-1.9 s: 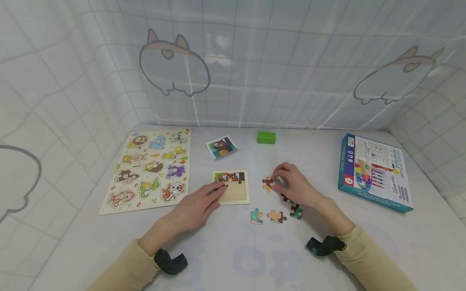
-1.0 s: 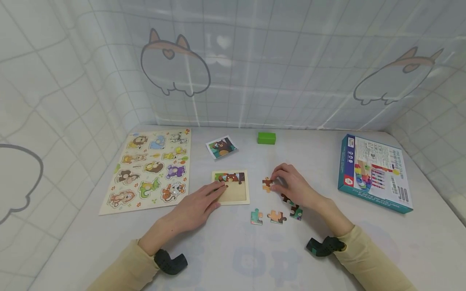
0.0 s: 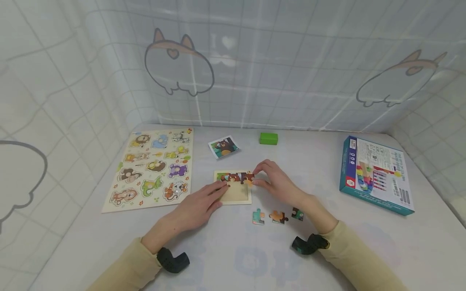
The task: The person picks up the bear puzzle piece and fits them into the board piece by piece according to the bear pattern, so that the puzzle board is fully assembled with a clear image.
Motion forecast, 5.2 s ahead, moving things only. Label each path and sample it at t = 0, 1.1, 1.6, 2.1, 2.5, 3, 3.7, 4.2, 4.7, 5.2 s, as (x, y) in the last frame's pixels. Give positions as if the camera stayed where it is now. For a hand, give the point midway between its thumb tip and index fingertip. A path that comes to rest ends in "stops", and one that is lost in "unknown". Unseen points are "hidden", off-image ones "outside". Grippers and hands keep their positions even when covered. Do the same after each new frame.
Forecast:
brown and orange bear-chest puzzle piece: (248, 179) (232, 185) stops
right hand: (247, 180) (230, 187) (230, 188) (229, 188) (229, 188) (229, 186) (226, 185) (226, 185) (227, 184) (234, 179)

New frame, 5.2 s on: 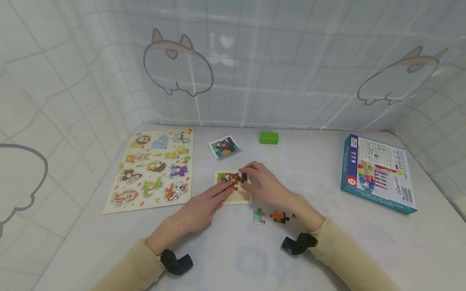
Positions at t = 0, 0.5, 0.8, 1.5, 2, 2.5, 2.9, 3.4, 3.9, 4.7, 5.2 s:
dark brown edge puzzle piece: (292, 197) (292, 197) (292, 197) (291, 196) (289, 193) (290, 193) (285, 189) (258, 183) (244, 181) stops
right hand: (234, 179) (272, 181) (284, 188) (287, 200) (287, 197) (288, 197) (284, 194) (256, 187) (239, 185) stops

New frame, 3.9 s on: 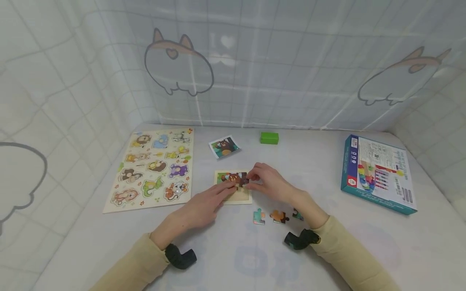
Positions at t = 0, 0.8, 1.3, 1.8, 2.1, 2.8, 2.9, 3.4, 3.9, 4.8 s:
right hand: (240, 185) (239, 187) (238, 186) (238, 186) (238, 186) (239, 187) (239, 187) (240, 187) (255, 205) (254, 216)

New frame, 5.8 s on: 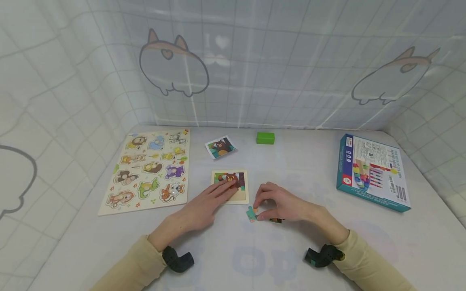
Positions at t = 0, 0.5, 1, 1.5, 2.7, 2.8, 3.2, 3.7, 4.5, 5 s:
teal corner puzzle piece: (252, 213) (252, 214) (250, 207) (226, 183) (221, 191) (221, 191) (220, 192) stops
left hand: (218, 200) (211, 197) (210, 195) (211, 194) (211, 196) (211, 196) (212, 198) (212, 200) stops
right hand: (250, 218) (250, 219) (248, 211) (224, 188) (217, 196) (217, 197) (217, 196) (218, 197) (223, 191) (223, 191)

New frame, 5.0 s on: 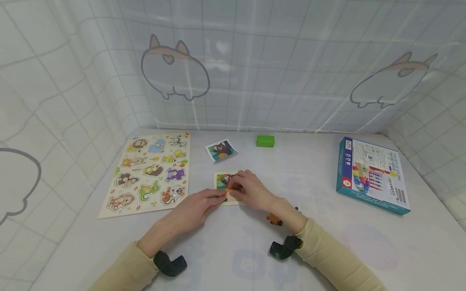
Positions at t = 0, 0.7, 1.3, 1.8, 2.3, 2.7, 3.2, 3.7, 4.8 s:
orange and brown bear-belly puzzle piece: (274, 220) (274, 220) (274, 217) (273, 216) (272, 215) (271, 214) (255, 191) (235, 186) (232, 194)
right hand: (223, 193) (266, 202) (270, 219) (269, 221) (269, 219) (268, 217) (252, 197) (233, 191) (229, 197)

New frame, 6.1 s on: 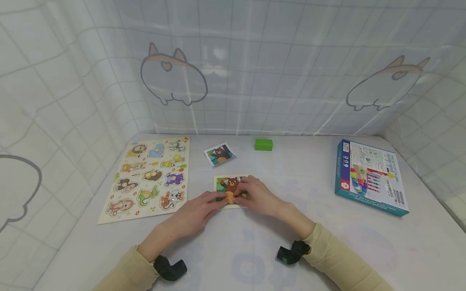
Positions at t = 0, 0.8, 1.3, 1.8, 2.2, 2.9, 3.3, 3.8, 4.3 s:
dark green corner puzzle piece: (294, 219) (294, 219) (294, 219) (294, 219) (294, 219) (294, 219) (294, 219) (293, 216) (291, 208)
right hand: (228, 202) (228, 202) (227, 202) (228, 203) (227, 203) (271, 204) (286, 212) (287, 219) (284, 211)

